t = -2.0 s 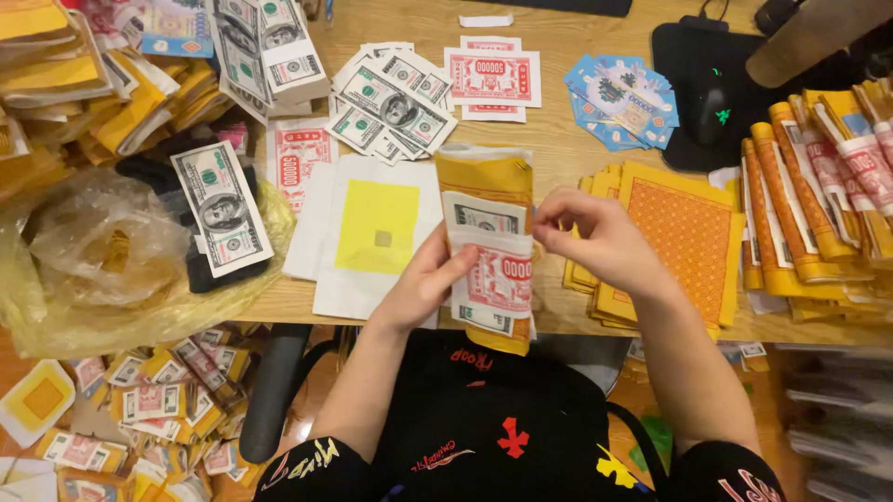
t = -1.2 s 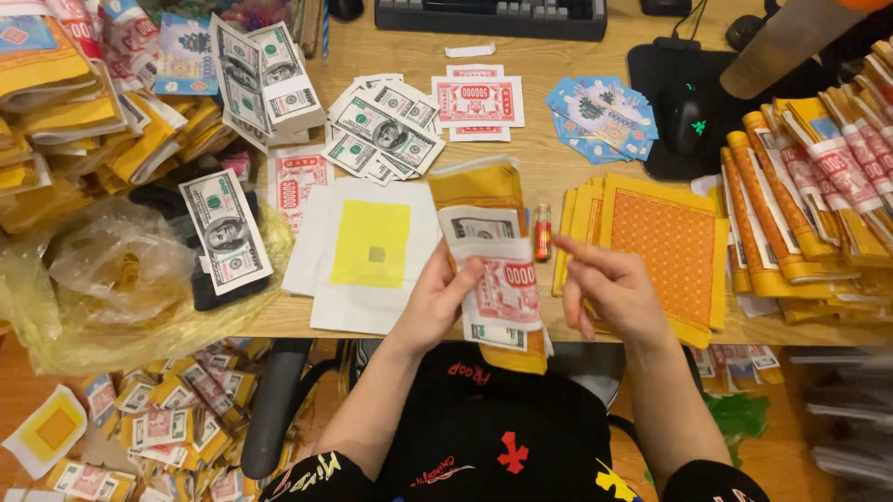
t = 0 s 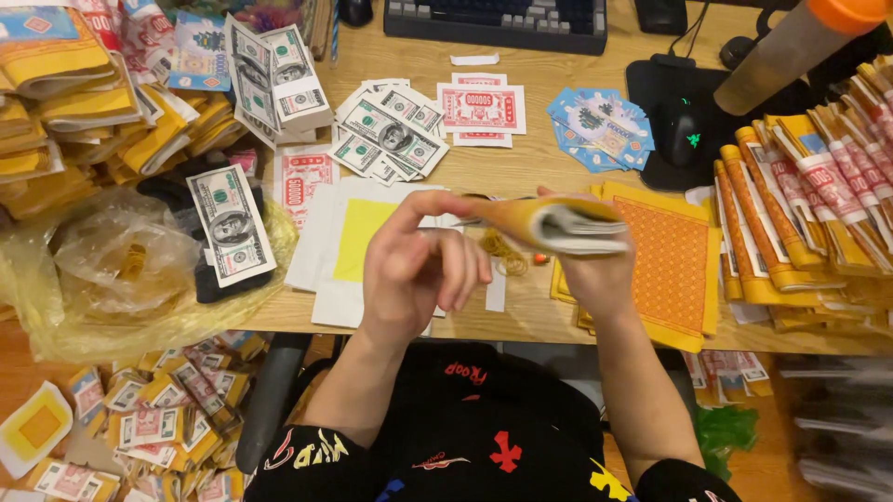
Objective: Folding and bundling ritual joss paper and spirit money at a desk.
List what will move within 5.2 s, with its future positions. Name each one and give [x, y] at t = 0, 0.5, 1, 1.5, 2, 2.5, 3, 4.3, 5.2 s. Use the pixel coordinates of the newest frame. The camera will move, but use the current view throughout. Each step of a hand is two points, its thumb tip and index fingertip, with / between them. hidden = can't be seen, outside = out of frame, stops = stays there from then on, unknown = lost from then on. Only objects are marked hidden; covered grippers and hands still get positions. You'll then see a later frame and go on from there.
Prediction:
joss paper bundle with banknotes: [551, 226] [517, 199] [491, 240] [448, 222] outside hidden hidden hidden hidden
orange patterned joss sheet: [661, 259] [661, 259] [661, 259] [661, 259] [661, 259] [661, 259] [655, 258] [511, 249] [596, 192]
white joss sheet with yellow square: [357, 243] [357, 243] [357, 243] [357, 243] [357, 243] [357, 243] [376, 241] hidden [553, 263]
left hand: [421, 246]/[469, 204] [505, 202]/[495, 176] [480, 212]/[483, 205] [409, 235]/[420, 235] outside outside [376, 242]/[329, 202] [428, 211]/[446, 190] [550, 356]/[557, 293]
right hand: [539, 229]/[553, 210] [530, 216]/[542, 198] [514, 248]/[507, 243] [454, 288]/[462, 256] [454, 347]/[441, 338] [592, 295]/[578, 286] [671, 275]/[697, 262] [551, 241]/[578, 203] [596, 276]/[597, 253]

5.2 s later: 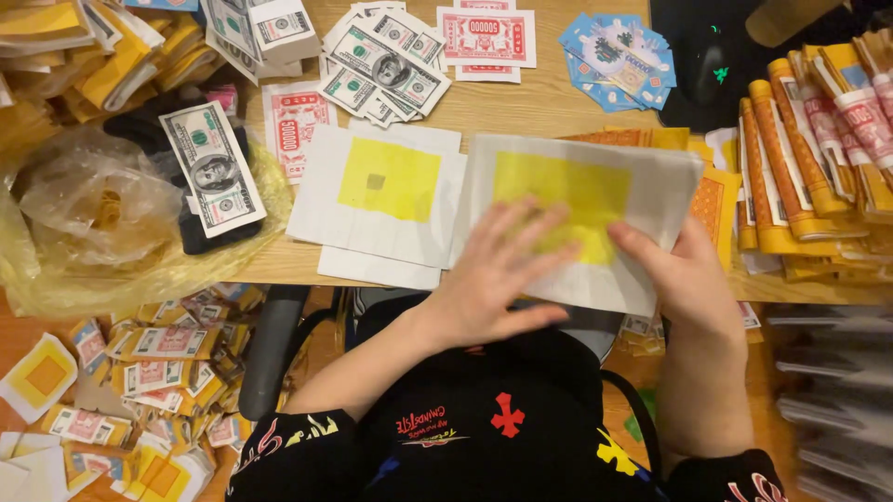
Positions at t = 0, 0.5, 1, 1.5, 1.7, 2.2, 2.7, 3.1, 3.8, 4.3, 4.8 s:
orange patterned joss sheet: [614, 138] [591, 197] [577, 353] [544, 207] [616, 200] [648, 196] [633, 176] [579, 135] [516, 180] [504, 177] [476, 152]
white joss sheet with yellow square: [569, 216] [581, 254] hidden hidden hidden hidden hidden hidden hidden hidden hidden
imitation hundred-dollar bill: [388, 68] [388, 68] [388, 68] [388, 68] [388, 68] [396, 75] [476, 113] [565, 155] [527, 181] [514, 172] [479, 157]
blue spirit money note: [618, 59] [618, 59] [618, 59] [618, 59] [618, 59] [618, 59] [618, 59] [618, 59] [618, 59] [619, 47] [621, 28]
left hand: [565, 314]/[577, 248] [450, 241]/[490, 234] [533, 331]/[562, 301] [538, 221]/[516, 194] [476, 160]/[483, 128] [372, 82]/[403, 45] unknown
right hand: [617, 229]/[617, 204] [653, 239]/[661, 215] [618, 316]/[582, 312] [536, 228]/[540, 199] [618, 203]/[615, 195] [649, 203]/[653, 178] [635, 184]/[644, 168] [606, 148]/[600, 112] [626, 61]/[632, 59] [613, 59]/[632, 52] [635, 19]/[638, 57]

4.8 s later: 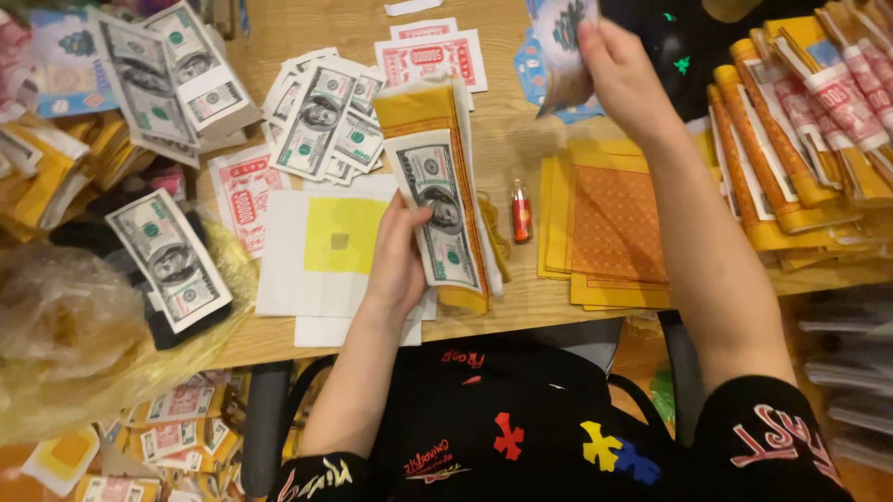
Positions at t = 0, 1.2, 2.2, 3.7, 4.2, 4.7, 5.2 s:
orange patterned joss sheet: [438, 195] [458, 176] [330, 219] [389, 194] [490, 237] [383, 229] [406, 245]
imitation hundred-dollar bill: [438, 209] [440, 214] [314, 224] [399, 208] [499, 256] [388, 246] [405, 266]
red and white spirit money note: [433, 61] [433, 61] [427, 65] [454, 188] [511, 272] [403, 242] [420, 261]
left hand: [430, 213]/[431, 195] [450, 207]/[435, 164] [323, 219]/[323, 195] [400, 213]/[375, 180] [490, 265]/[476, 220] [363, 235]/[365, 200] [394, 248]/[396, 209]
right hand: [580, 36]/[590, 74] [460, 181]/[468, 145] [424, 82]/[423, 35] [449, 327]/[436, 212] [505, 272]/[512, 240] [475, 241]/[472, 213] [480, 227]/[476, 219]

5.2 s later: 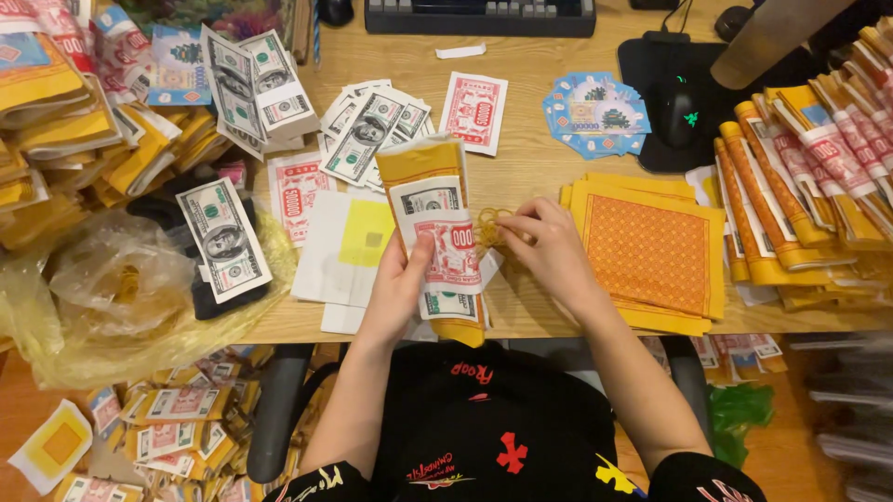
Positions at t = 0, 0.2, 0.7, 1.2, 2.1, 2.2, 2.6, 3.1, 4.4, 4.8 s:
orange patterned joss sheet: [435, 237] [469, 256] [486, 264] [518, 235] [562, 213] [571, 202] [488, 197] hidden hidden hidden
imitation hundred-dollar bill: [437, 245] [470, 263] [487, 274] [518, 245] [543, 241] [552, 231] [486, 219] hidden hidden hidden
red and white spirit money note: [446, 252] [477, 274] [496, 287] [524, 263] [544, 247] [541, 242] [484, 240] hidden hidden hidden
left hand: [425, 237]/[430, 207] [459, 252]/[463, 218] [473, 253]/[484, 239] [503, 248]/[488, 235] [420, 215]/[439, 211] [458, 211]/[467, 186] [454, 208]/[456, 190] unknown
right hand: [501, 234]/[497, 227] [500, 251]/[499, 244] [543, 258]/[533, 264] [518, 237]/[530, 213] [563, 223]/[573, 214] [569, 214]/[579, 202] [503, 227]/[503, 220] [383, 376]/[361, 365] [657, 263]/[664, 238] [637, 237]/[640, 187]

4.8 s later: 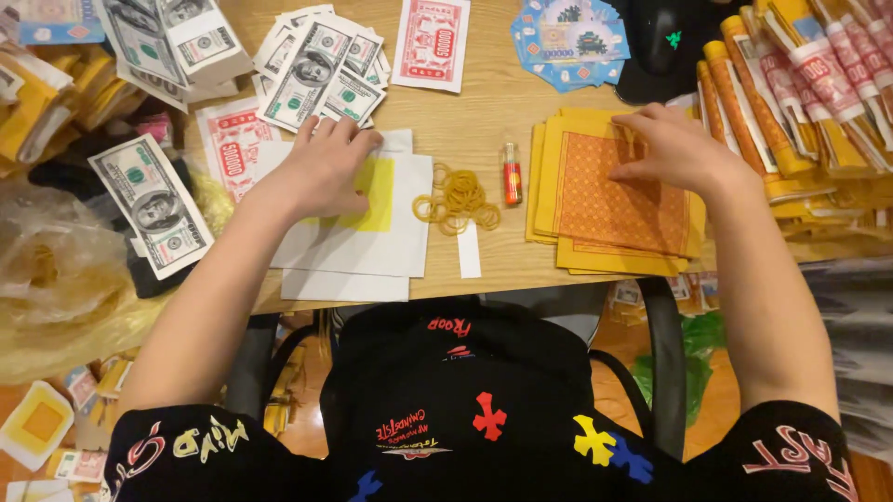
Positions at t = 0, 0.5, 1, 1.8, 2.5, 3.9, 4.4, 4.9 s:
orange patterned joss sheet: [622, 192] [629, 182] [721, 116] [528, 146] [606, 43] [504, 182] [523, 165] [576, 136]
white joss sheet with yellow square: [360, 195] [354, 194] [347, 155] [455, 164] [548, 172] hidden hidden hidden
left hand: [363, 201]/[379, 138] [353, 190]/[369, 130] [317, 125]/[321, 124] [433, 168]/[445, 118] [437, 219]/[400, 160] [484, 210]/[466, 170] [497, 223]/[487, 191] [350, 75]/[325, 60]
right hand: [612, 177]/[616, 120] [625, 160]/[641, 149] [772, 111]/[772, 61] [536, 148]/[550, 116] [614, 181]/[617, 130] [565, 171]/[515, 140] [494, 165]/[502, 172] [537, 151]/[534, 128]

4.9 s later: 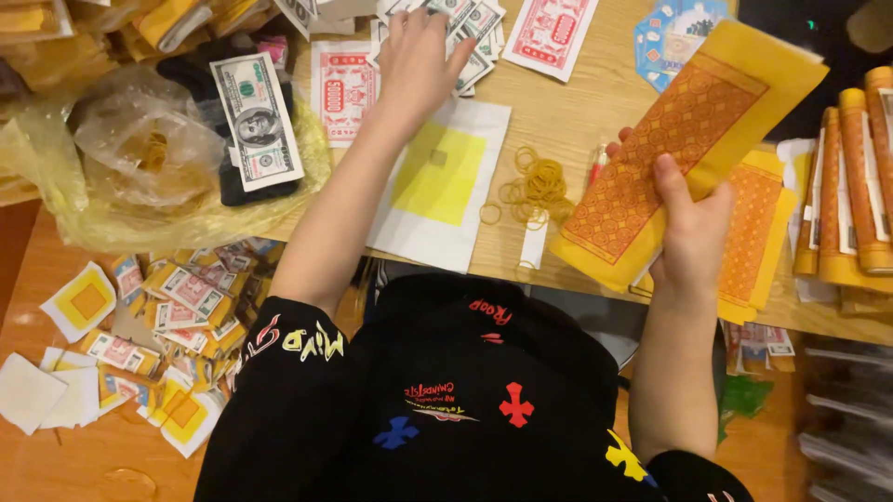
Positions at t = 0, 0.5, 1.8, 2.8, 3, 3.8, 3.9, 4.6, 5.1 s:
orange patterned joss sheet: [684, 156] [666, 153] [535, 149] [519, 135] [571, 176] [458, 154] [435, 153] [455, 138] [454, 135]
imitation hundred-dollar bill: [419, 25] [428, 12] [532, 152] [512, 134] [557, 183] [449, 168] [426, 165] [451, 159] [452, 151]
blue spirit money note: [677, 39] [677, 39] [695, 45] [659, 111] [619, 159] [495, 92] [472, 89] [496, 84] hidden
red and white spirit money note: [550, 31] [550, 31] [550, 31] [550, 31] [550, 31] [550, 31] [549, 21] [562, 95] [549, 114]
left hand: [473, 43]/[451, 24] [417, 38]/[431, 32] [516, 159]/[526, 144] [512, 153]/[518, 137] [557, 181]/[570, 152] [450, 168]/[449, 136] [428, 160]/[428, 129] [442, 145]/[451, 123] [445, 142]/[436, 111]
right hand: [659, 157]/[657, 135] [665, 155]/[672, 142] [698, 61]/[698, 33] [664, 100]/[637, 82] [601, 168]/[594, 132] [549, 78]/[546, 42] [556, 85]/[539, 39] [564, 84]/[571, 68] [516, 148]/[539, 95]

